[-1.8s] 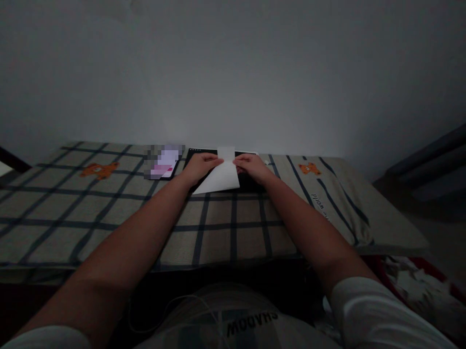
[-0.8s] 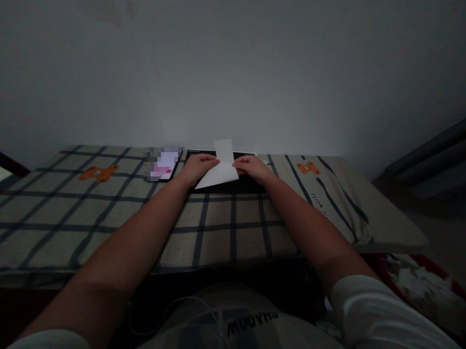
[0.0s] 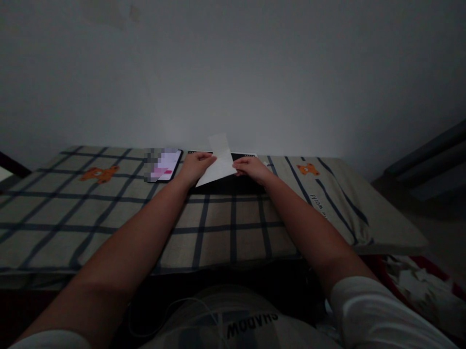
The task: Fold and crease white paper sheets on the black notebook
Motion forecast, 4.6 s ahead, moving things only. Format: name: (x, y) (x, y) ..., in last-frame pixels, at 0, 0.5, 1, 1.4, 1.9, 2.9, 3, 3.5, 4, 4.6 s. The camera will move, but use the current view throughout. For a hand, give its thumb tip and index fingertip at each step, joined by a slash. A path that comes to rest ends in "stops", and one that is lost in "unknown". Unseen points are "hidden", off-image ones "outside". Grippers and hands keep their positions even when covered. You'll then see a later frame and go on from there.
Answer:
white paper sheet: (220, 164) (218, 161) (223, 171) (224, 173) (226, 175) (226, 174) stops
left hand: (217, 159)/(213, 159) (215, 158)/(212, 157) (220, 166)/(218, 165) (219, 163)/(218, 164) (221, 166)/(221, 167) (221, 162)/(220, 163) stops

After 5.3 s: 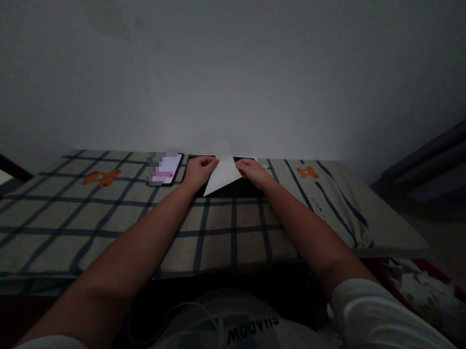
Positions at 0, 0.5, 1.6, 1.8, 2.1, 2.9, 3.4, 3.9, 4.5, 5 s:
white paper sheet: (225, 170) (222, 168) (220, 168) (223, 169) (225, 174) (231, 173) (232, 166) (228, 163) (230, 152) (226, 155)
left hand: (218, 161)/(217, 162) (215, 160)/(214, 160) (213, 160)/(212, 161) (216, 163)/(216, 166) (216, 160)/(215, 162) (221, 165)/(218, 162) (225, 169)/(220, 164) (226, 171)/(219, 161) (224, 171)/(224, 154) (223, 169)/(223, 163)
right hand: (235, 167)/(236, 170) (235, 168)/(233, 170) (235, 165)/(231, 166) (234, 166)/(233, 167) (235, 168)/(234, 169) (233, 166)/(232, 162) (233, 165)/(232, 156) (234, 164)/(231, 157) (235, 164)/(228, 161) (235, 166)/(228, 161)

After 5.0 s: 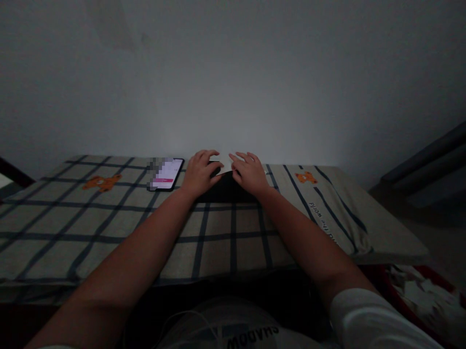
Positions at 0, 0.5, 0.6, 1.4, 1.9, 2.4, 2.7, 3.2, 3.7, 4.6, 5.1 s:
left hand: (223, 174)/(223, 168) (224, 172)/(223, 166) (224, 174)/(224, 170) (225, 175)/(228, 172) (225, 176)/(228, 175) (219, 171)/(223, 169) (215, 168)/(219, 167) (214, 166)/(217, 166) (222, 174)/(223, 175) (211, 164)/(214, 162) (222, 173)/(224, 172)
right hand: (235, 171)/(228, 167) (235, 169)/(233, 168) (235, 169)/(233, 168) (230, 173)/(229, 173) (230, 175)/(230, 175) (244, 168)/(242, 168) (248, 166)/(247, 167) (250, 161)/(248, 161) (230, 172)/(228, 173) (251, 164)/(251, 164) (231, 171)/(230, 168)

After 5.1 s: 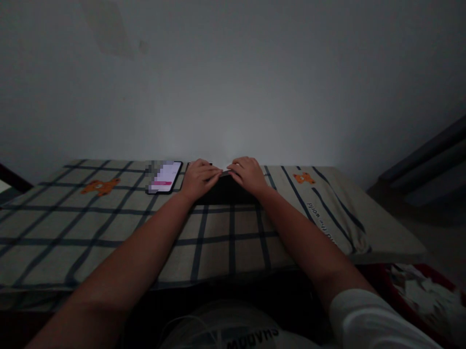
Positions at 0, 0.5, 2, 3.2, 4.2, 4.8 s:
left hand: (221, 175)/(222, 174) (219, 172)/(223, 172) (215, 167)/(220, 169) (219, 172)/(222, 169) (222, 175)/(223, 173) (224, 178)/(225, 177)
right hand: (230, 173)/(228, 170) (231, 173)/(229, 172) (227, 180)/(222, 172) (230, 175)/(226, 174) (228, 177)/(224, 174) (227, 178)/(227, 179)

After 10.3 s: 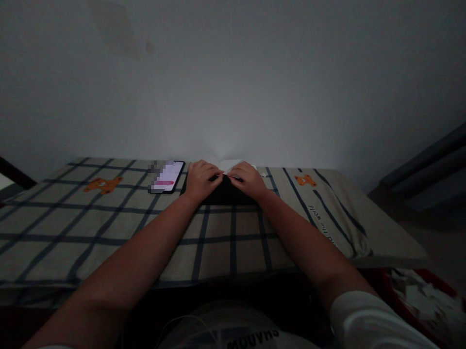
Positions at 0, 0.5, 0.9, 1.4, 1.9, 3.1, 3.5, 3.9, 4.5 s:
white paper sheet: (224, 165) (227, 168) (224, 166) (223, 165) (227, 170) (229, 167) (220, 176) (220, 175) (231, 186)
left hand: (222, 175)/(222, 175) (224, 176)/(222, 178) (221, 174)/(220, 176) (222, 175)/(222, 174) (223, 175)/(221, 178) (220, 188)/(229, 175) (210, 163)/(211, 152) (211, 166)/(208, 157) (224, 172)/(225, 165)
right hand: (230, 178)/(227, 177) (230, 176)/(230, 178) (230, 179)/(229, 176) (231, 178)/(228, 177) (231, 176)/(231, 177) (240, 174)/(233, 174) (233, 182)/(223, 185) (233, 178)/(224, 178) (230, 171)/(230, 171)

